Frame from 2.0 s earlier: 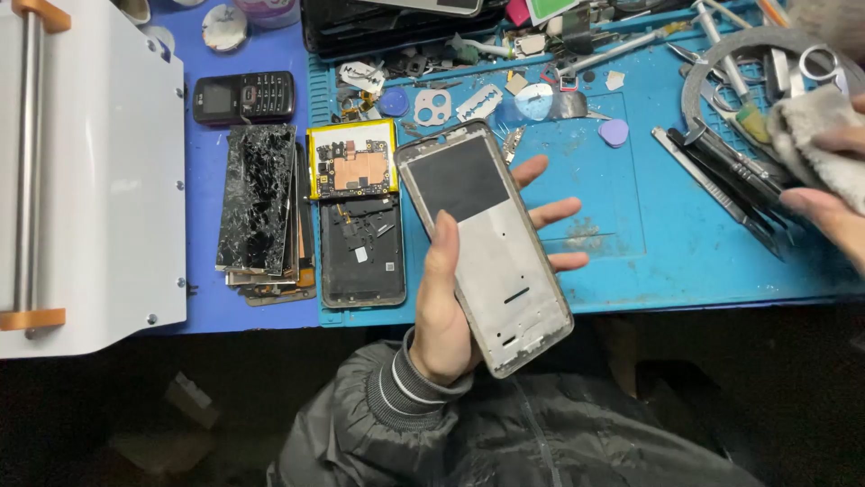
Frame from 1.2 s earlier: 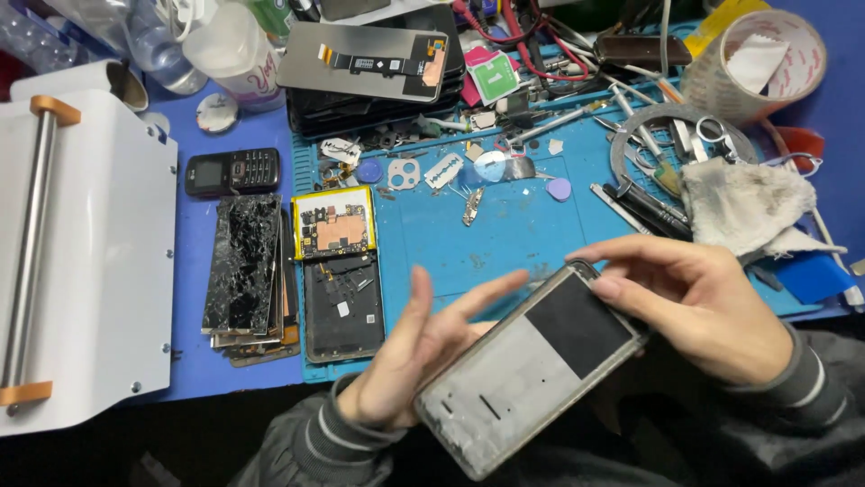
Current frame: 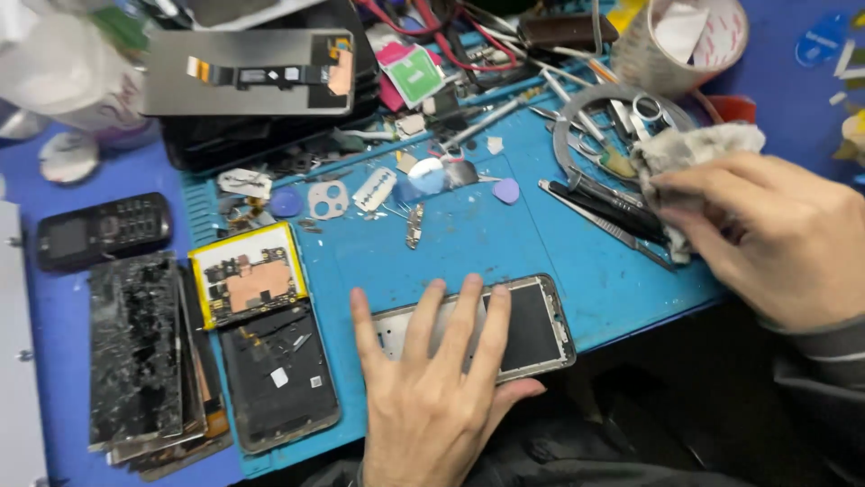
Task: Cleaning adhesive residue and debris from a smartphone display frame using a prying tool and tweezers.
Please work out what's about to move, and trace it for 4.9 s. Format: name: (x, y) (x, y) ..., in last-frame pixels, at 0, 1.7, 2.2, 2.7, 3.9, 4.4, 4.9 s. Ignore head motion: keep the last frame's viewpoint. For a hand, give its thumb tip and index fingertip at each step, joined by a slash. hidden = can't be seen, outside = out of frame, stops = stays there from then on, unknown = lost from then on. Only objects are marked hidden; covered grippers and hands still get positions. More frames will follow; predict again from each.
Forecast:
smartphone display frame: (470, 335) (456, 353) (448, 342) (438, 329) (439, 335) (402, 339) (415, 349)
metal scalpel: (601, 222) (593, 266) (582, 240) (590, 266) (549, 278) (543, 291) (576, 295)
left hand: (543, 385)/(503, 292) (506, 340)/(509, 332) unknown
right hand: (674, 212)/(667, 180) (610, 249)/(617, 242) (598, 249)/(594, 249) (583, 251)/(567, 259) (523, 280)/(532, 271) (527, 287)/(527, 275) (576, 296)/(565, 276)

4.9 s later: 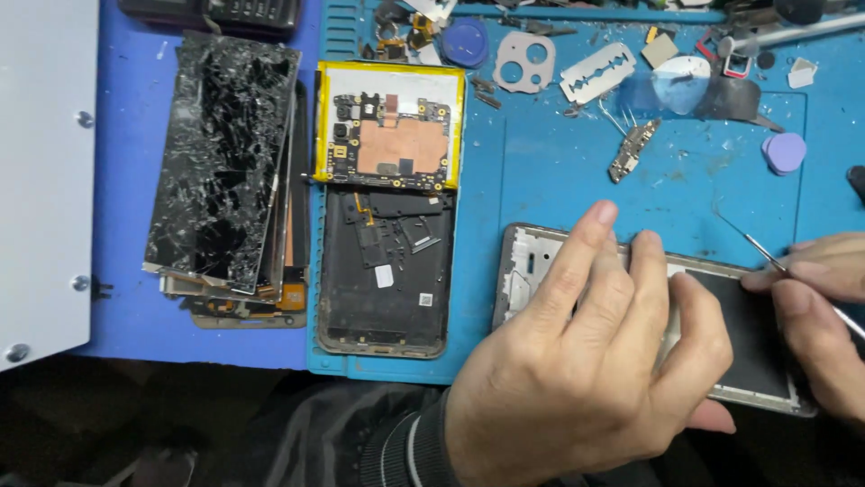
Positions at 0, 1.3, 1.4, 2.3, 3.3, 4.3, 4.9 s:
smartphone display frame: (658, 319) (632, 329) (631, 329) (632, 324) (631, 327) (627, 321) (623, 324)
metal scalpel: (824, 303) (744, 342) (753, 342) (746, 342) (745, 346) (767, 347) (730, 335)
left hand: (746, 378)/(687, 274) (653, 314)/(664, 326) (655, 313)/(663, 329) (654, 308)/(664, 327) (669, 320)/(656, 334) (671, 336)/(651, 328) (686, 368)/(657, 329)
right hand: (794, 295)/(796, 263) (778, 347)/(747, 306) (788, 357)/(742, 316) (777, 357)/(731, 319) (778, 352)/(736, 317) (780, 356)/(740, 316) (755, 345)/(733, 323)

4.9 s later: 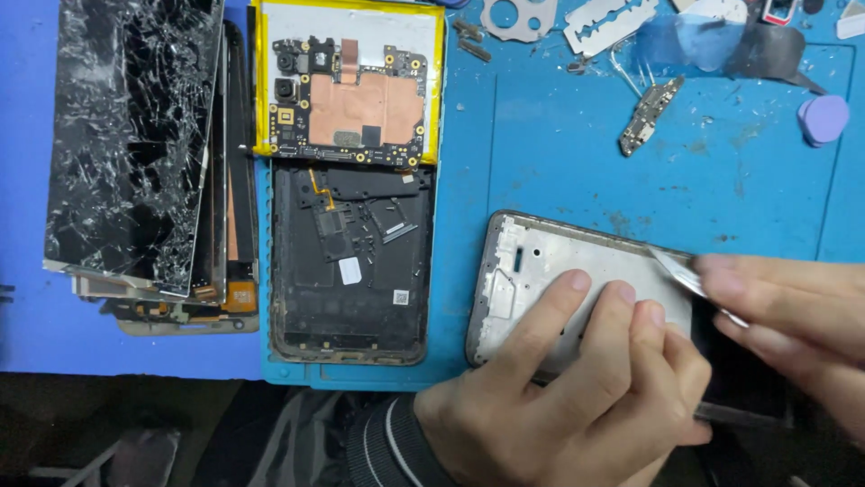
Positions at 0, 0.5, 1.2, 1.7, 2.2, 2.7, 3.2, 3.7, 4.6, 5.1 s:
smartphone display frame: (635, 322) (636, 327) (629, 326) (631, 328) (632, 328) (631, 327) (626, 327) stops
metal scalpel: (737, 318) (765, 314) (788, 306) (746, 315) (750, 315) (760, 312) (734, 313) (702, 299) (690, 294) (669, 287)
left hand: (715, 382)/(678, 329) (703, 385)/(676, 335) (698, 379)/(666, 335) (706, 378)/(665, 334) (705, 381)/(667, 331) (698, 381)/(661, 332) (697, 387)/(659, 327) (694, 384)/(662, 322) (652, 345)/(659, 323) (683, 384)/(661, 321)
right hand: (763, 329)/(742, 305) (761, 323)/(809, 327) (793, 304)/(763, 283) (771, 320)/(747, 292) (758, 329)/(777, 309) (739, 328)/(785, 323) (725, 319)/(756, 324) (707, 319)/(740, 317) (695, 319)/(717, 305) (676, 324)/(702, 308)

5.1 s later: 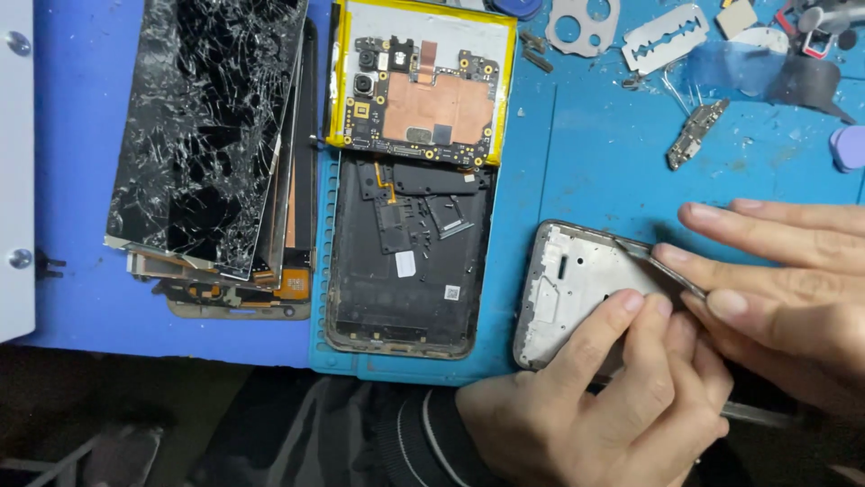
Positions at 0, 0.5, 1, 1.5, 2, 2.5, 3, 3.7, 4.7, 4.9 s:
smartphone display frame: (669, 330) (667, 327) (679, 324) (674, 333) (669, 339) (668, 338) (662, 340) (659, 343) (728, 436) outside
metal scalpel: (701, 295) (700, 296) (763, 294) (710, 293) (649, 282) (653, 283) (657, 277) (631, 313) outside outside
left hand: (736, 387)/(711, 325) (740, 383)/(706, 328) (728, 369)/(697, 331) (701, 342)/(692, 344) (697, 347)/(688, 350) (698, 350)/(692, 339) (706, 365)/(695, 340) (695, 372)/(701, 344) outside/(859, 421) outside
right hand: (706, 331)/(737, 316) (720, 369)/(722, 330) (741, 299)/(726, 279) (705, 308)/(708, 298) (666, 312)/(688, 304) (680, 294)/(681, 301) (677, 278)/(642, 252) (653, 345)/(659, 344) (859, 303)/(858, 257) (858, 310)/outside

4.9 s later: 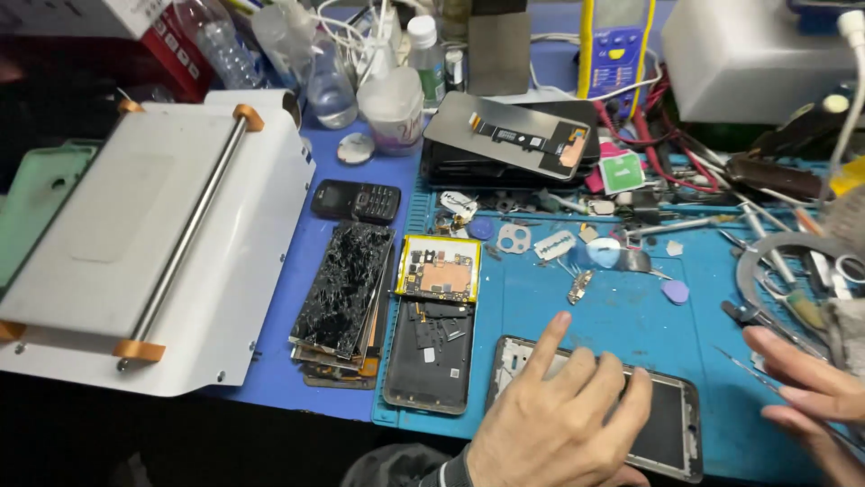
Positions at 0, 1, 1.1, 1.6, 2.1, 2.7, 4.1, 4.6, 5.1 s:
smartphone display frame: (595, 406) (632, 474) (626, 465) (604, 433) (603, 431) (598, 432) stops
metal scalpel: (797, 402) (833, 480) (827, 480) (748, 462) (735, 470) (699, 437) outside (724, 460) (683, 428)
left hand: (641, 425)/(637, 366) (639, 457)/(653, 440) (624, 443)/(634, 425) (608, 422)/(618, 403) (602, 425)/(610, 418) (598, 421)/(603, 417) (594, 419)/(599, 417) stops
right hand: (769, 410)/(767, 389) (783, 473)/(778, 426) (765, 464)/(770, 432) (766, 473)/(724, 434) outside/(716, 442) (712, 456)/(687, 428) outside/(741, 458) (756, 464)/(712, 437) (690, 441)/(689, 448)

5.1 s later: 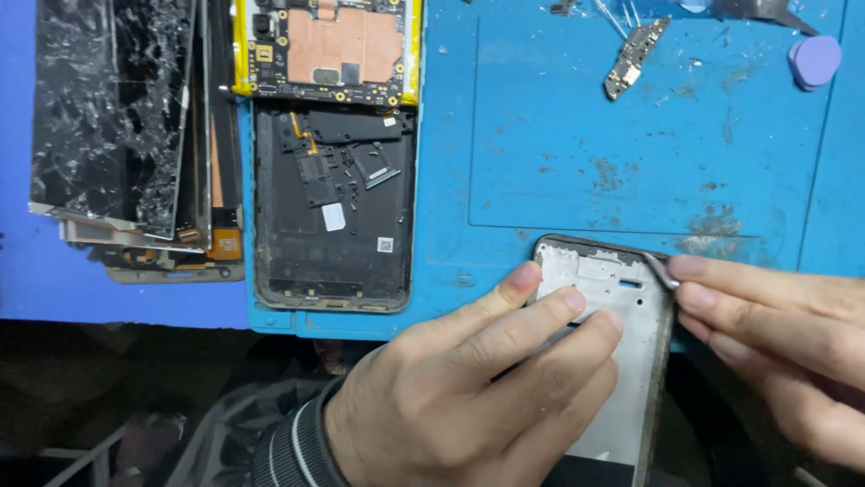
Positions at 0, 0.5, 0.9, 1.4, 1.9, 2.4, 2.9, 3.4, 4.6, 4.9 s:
smartphone display frame: (592, 390) (592, 394) (589, 394) (584, 401) (576, 397) (577, 400) (575, 398) (576, 422) (579, 397) (584, 401)
metal scalpel: (710, 322) (713, 332) (728, 326) (701, 321) (717, 325) (682, 323) (788, 280) (667, 294) (605, 294) (605, 296)
left hand: (589, 371)/(605, 361) (591, 375)/(608, 362) (584, 371)/(602, 365) (580, 378)/(599, 365) (578, 372)/(590, 369) (577, 378)/(593, 369) (577, 375)/(586, 369) (578, 400)/(593, 382) (558, 354)/(574, 372) (560, 352)/(576, 370)
right hand: (715, 338)/(716, 353) (740, 342)/(706, 320) (749, 340)/(712, 304) (716, 340)/(682, 307) (734, 341)/(692, 303) (705, 333)/(679, 311) (772, 317)/(786, 276) (643, 337)/(675, 337) (636, 371)/(612, 322) (638, 379)/(613, 324)

